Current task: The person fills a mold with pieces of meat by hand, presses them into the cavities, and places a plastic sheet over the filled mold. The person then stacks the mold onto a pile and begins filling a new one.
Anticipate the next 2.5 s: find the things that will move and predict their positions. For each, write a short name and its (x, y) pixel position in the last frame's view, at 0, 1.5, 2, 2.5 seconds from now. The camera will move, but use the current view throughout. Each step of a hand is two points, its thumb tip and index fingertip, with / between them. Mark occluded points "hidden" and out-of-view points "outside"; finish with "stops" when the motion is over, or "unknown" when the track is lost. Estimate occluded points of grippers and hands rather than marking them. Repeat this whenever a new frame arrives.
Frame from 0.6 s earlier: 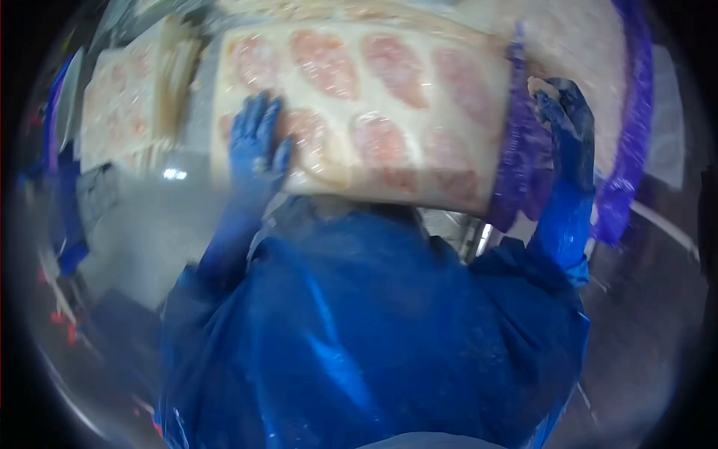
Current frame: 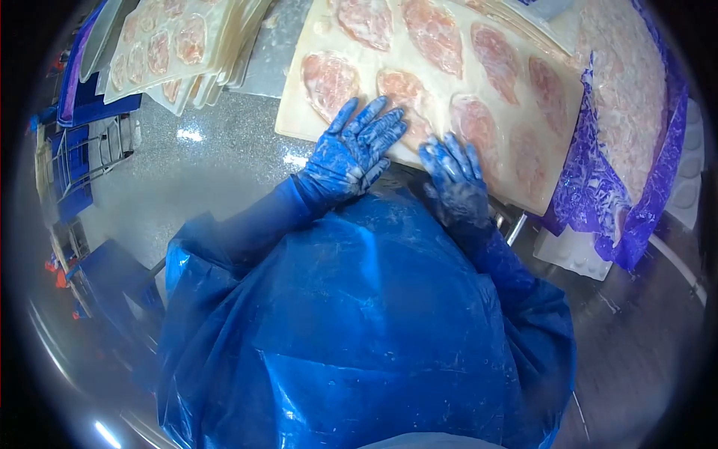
small pink piece of raw meat: hidden outside outside (423, 9)
left hand: (386, 163)/(411, 124) outside outside outside
right hand: (424, 181)/(421, 147) (443, 89)/(432, 66) (437, 91)/(428, 75) (415, 32)/(416, 9)

